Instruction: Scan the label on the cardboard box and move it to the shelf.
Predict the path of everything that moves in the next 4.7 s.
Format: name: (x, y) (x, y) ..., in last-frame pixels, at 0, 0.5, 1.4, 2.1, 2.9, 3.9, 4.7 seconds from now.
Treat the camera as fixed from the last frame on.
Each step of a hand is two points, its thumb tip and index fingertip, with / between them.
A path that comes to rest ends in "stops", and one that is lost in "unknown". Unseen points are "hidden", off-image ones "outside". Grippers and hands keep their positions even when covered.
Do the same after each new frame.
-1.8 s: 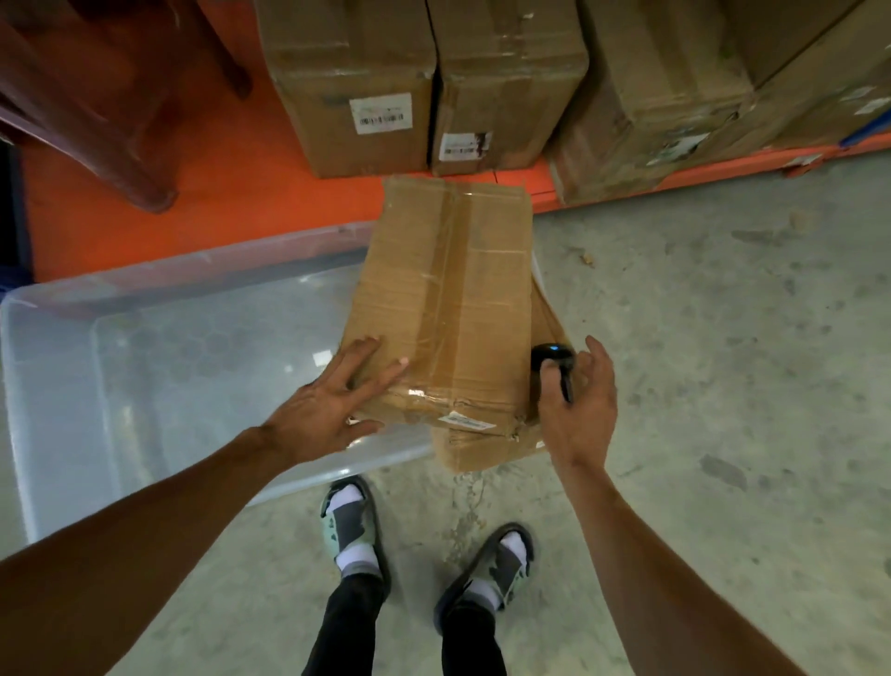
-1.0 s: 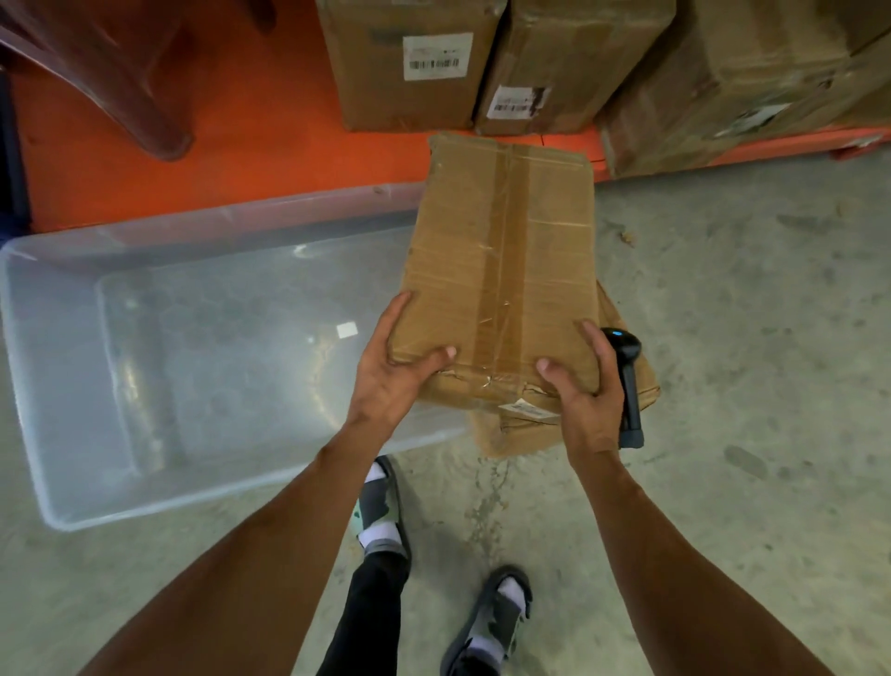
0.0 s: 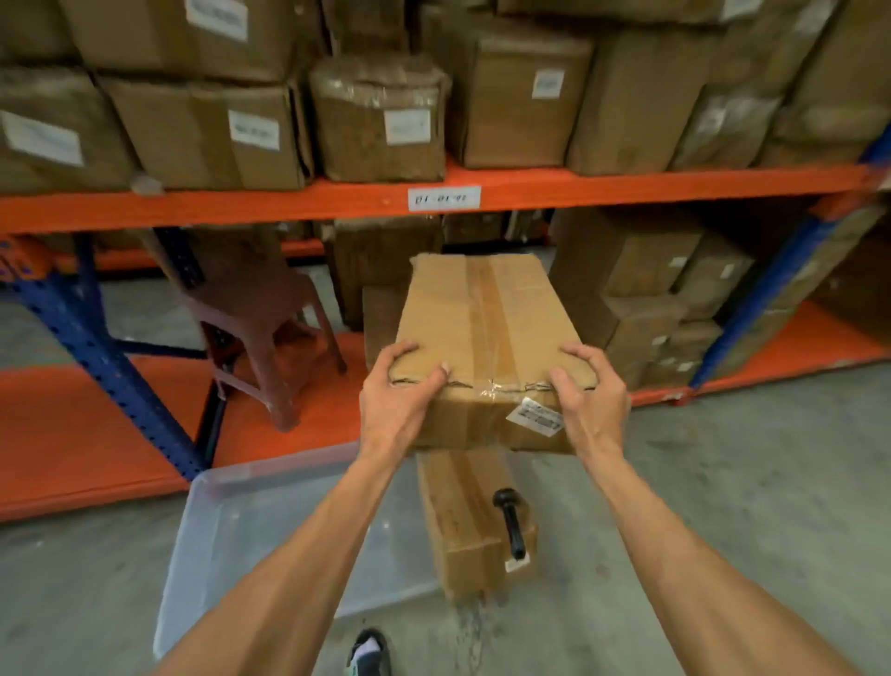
flat cardboard box with tilted label: (487, 351) outside outside outside outside hidden hidden
black handheld barcode scanner: (511, 518) (511, 518) (511, 518) (511, 518) (511, 518) (511, 518) (522, 499)
left hand: (446, 367)/(422, 348) outside outside (350, 51)/outside (364, 132)/(337, 101) (476, 496)/(453, 485) (471, 537)/(460, 522)
right hand: (553, 369)/(557, 350) (694, 25)/outside outside (400, 51)/outside (421, 113)/(440, 76) (521, 492)/(540, 482) (515, 493)/(527, 473)

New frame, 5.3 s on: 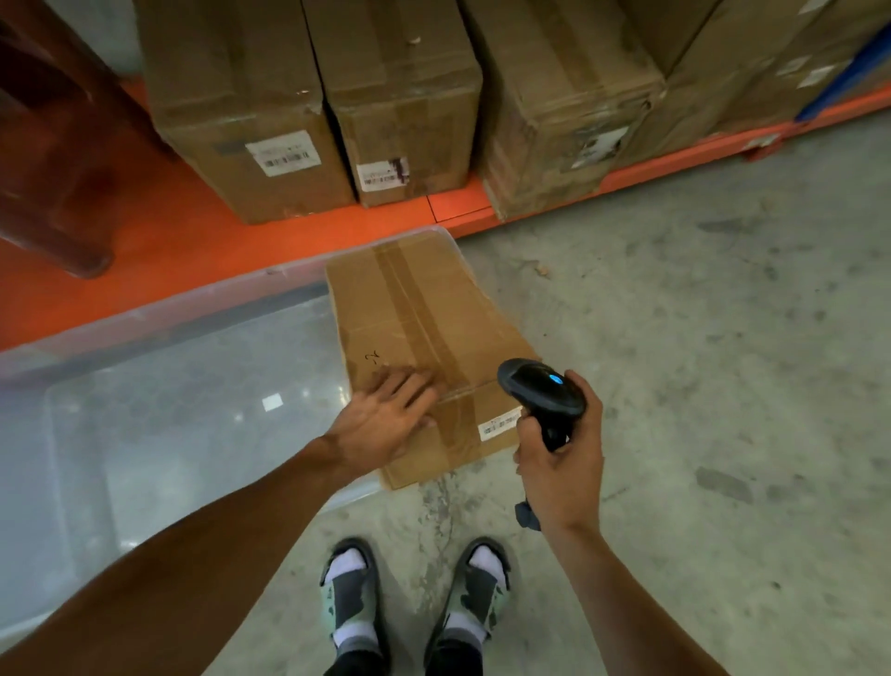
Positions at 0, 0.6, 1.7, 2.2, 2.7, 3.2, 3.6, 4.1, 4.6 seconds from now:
taped cardboard box with handwritten mark: (425, 355) (416, 383) (407, 442) (410, 421) (422, 418) (444, 375) (417, 328) (384, 335) (413, 367)
black handheld barcode scanner: (544, 411) (514, 499) (494, 551) (482, 555) (488, 544) (516, 519) (475, 489) (419, 449) (389, 427)
left hand: (429, 416)/(440, 379) (404, 476)/(426, 438) (411, 490)/(424, 438) (423, 507)/(410, 447) (403, 480)/(421, 445) (416, 437)/(439, 378) (401, 368)/(390, 257) (358, 364)/(345, 260) (394, 356)/(412, 316)
right hand: (527, 421)/(562, 375) (491, 512)/(520, 472) (472, 535)/(506, 515) (463, 535)/(494, 519) (467, 525)/(498, 501) (489, 505)/(521, 463) (446, 478)/(485, 426) (398, 438)/(426, 405) (366, 429)/(384, 394)

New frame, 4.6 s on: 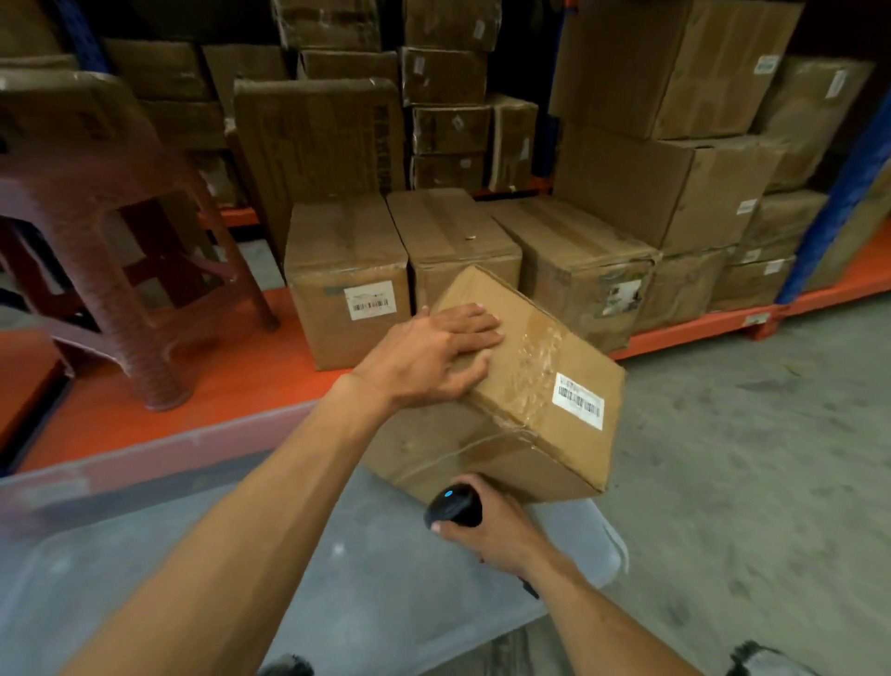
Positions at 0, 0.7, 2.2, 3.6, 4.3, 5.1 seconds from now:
taped cardboard box with handwritten mark: (498, 397) (554, 411) (522, 416) (354, 490) (105, 6) hidden
black handheld barcode scanner: (462, 513) (468, 529) (485, 579) stops
left hand: (488, 353)/(501, 329) (570, 378)/(562, 350) (540, 381)/(531, 331) (271, 469)/(270, 450) outside unknown
right hand: (432, 524)/(451, 490) (442, 552)/(448, 505) (523, 461)/(518, 467) (424, 427)/(427, 427) outside/(476, 34) unknown

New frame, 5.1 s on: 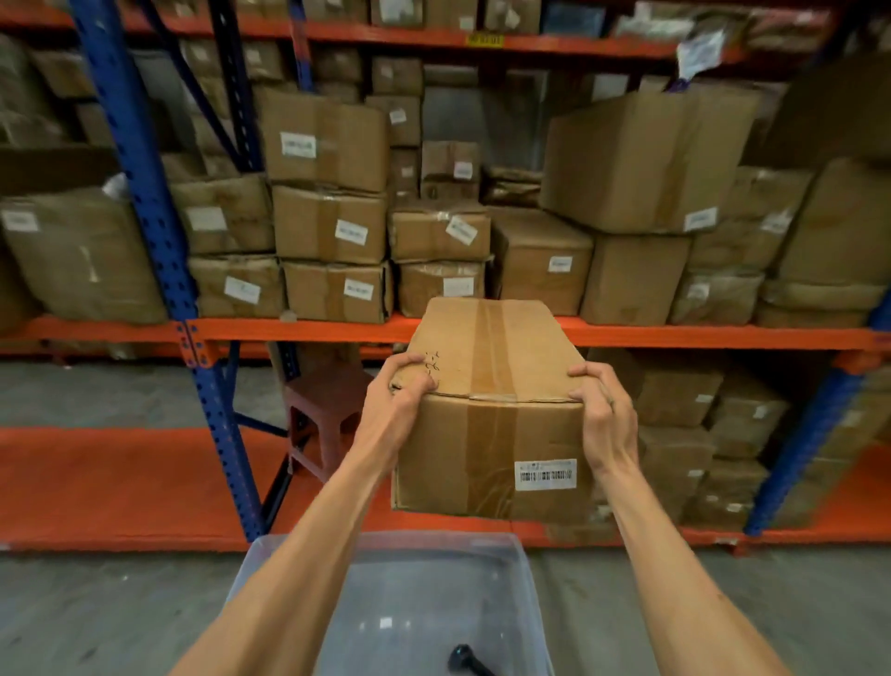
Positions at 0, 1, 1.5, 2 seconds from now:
taped cardboard box with handwritten mark: (490, 411) (436, 176) (439, 171) (448, 173)
left hand: (434, 377)/(433, 359) (390, 143)/(392, 138) (425, 161)/(406, 121) (435, 193)/(426, 161)
right hand: (578, 387)/(563, 376) (492, 135)/(484, 138) (468, 170)/(479, 136) (469, 178)/(481, 146)

